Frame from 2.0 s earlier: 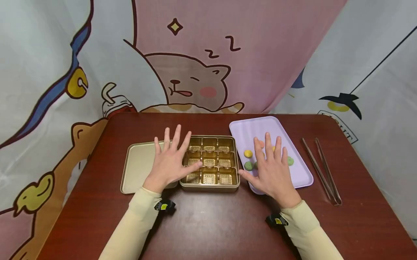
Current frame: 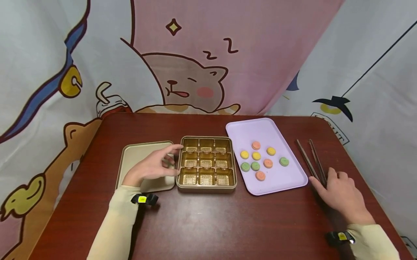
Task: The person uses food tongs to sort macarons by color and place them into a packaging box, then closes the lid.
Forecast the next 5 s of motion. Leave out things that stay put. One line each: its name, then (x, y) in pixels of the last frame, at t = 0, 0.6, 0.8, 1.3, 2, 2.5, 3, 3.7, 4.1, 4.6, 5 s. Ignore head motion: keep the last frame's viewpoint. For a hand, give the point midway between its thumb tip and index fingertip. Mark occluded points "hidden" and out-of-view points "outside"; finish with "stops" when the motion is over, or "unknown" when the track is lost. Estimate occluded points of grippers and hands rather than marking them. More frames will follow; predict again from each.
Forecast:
metal food tongs: (317, 172) (317, 171) (317, 171) (317, 169) (324, 166) (320, 170) (313, 178) (311, 182) (311, 182) (310, 182) (311, 178)
right hand: (328, 176) (327, 180) (327, 179) (330, 177) (337, 177) (333, 179) (327, 187) (322, 191) (323, 192) (322, 191) (323, 187)

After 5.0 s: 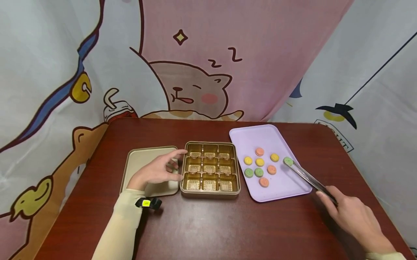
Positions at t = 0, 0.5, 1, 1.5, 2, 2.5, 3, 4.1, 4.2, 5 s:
metal food tongs: (315, 184) (310, 181) (291, 178) (269, 176) (248, 177) (229, 184) (222, 185) (236, 180) (238, 179) (266, 177)
green macaron: (288, 161) (283, 157) (263, 157) (241, 159) (219, 165) (200, 175) (194, 183) (191, 185) stops
right hand: (327, 194) (322, 191) (305, 190) (285, 188) (264, 187) (245, 191) (240, 192) (254, 189) (257, 188) (281, 187)

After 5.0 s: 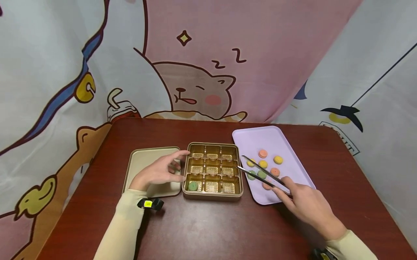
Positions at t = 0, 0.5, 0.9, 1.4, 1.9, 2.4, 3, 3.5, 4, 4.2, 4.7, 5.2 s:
metal food tongs: (269, 179) (282, 184) (284, 187) (289, 189) (290, 189) (290, 188) (290, 188) (290, 189) (290, 188) (290, 188) (290, 186) (287, 183)
green macaron: (262, 175) (262, 175) (262, 175) (262, 175) (262, 175) (262, 174) (262, 174) (263, 174) (263, 173) (263, 172) (262, 171) (259, 167)
right hand: (284, 190) (298, 198) (301, 200) (305, 203) (307, 203) (306, 202) (306, 203) (306, 202) (307, 203) (307, 203) (307, 201) (306, 198)

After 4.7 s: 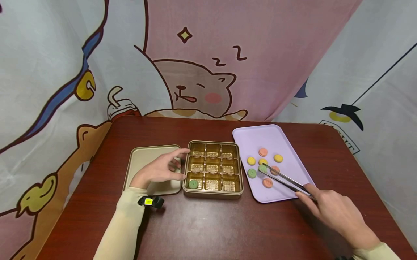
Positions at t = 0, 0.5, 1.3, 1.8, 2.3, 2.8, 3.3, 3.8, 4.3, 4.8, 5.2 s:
metal food tongs: (290, 184) (287, 181) (263, 175) (240, 171) (222, 169) (221, 169) (221, 168) (233, 168) (257, 171) (272, 175) (278, 177)
green macaron: (263, 169) (260, 165) (235, 162) (213, 164) (196, 164) (196, 163) (195, 167) stops
right hand: (308, 200) (306, 196) (278, 184) (260, 182) (244, 179) (242, 177) (243, 178) (253, 179) (274, 181) (291, 187) (298, 190)

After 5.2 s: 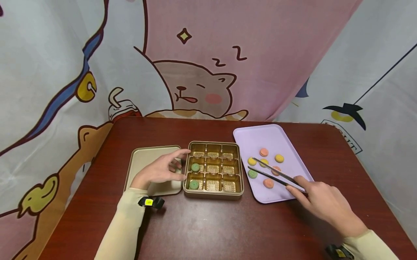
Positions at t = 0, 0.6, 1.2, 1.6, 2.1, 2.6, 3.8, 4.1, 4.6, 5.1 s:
metal food tongs: (278, 177) (280, 180) (280, 182) (280, 183) (281, 184) (281, 186) (284, 176) (281, 174) (265, 167) (246, 159)
green macaron: (253, 173) (253, 173) (253, 173) (253, 173) (253, 173) (252, 173) (257, 161) (254, 159) (239, 154) (219, 149)
right hand: (298, 190) (300, 193) (300, 195) (300, 196) (297, 196) (298, 198) (303, 191) (300, 188) (282, 179) (265, 170)

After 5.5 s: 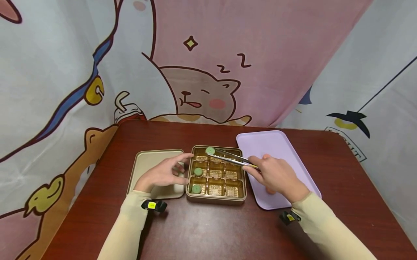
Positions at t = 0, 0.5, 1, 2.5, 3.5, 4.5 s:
metal food tongs: (235, 160) (227, 158) (226, 158) (248, 160) (278, 171) (280, 176)
green macaron: (210, 151) (203, 152) (201, 158) stops
right hand: (254, 169) (246, 167) (244, 166) (267, 169) (298, 185) (296, 187)

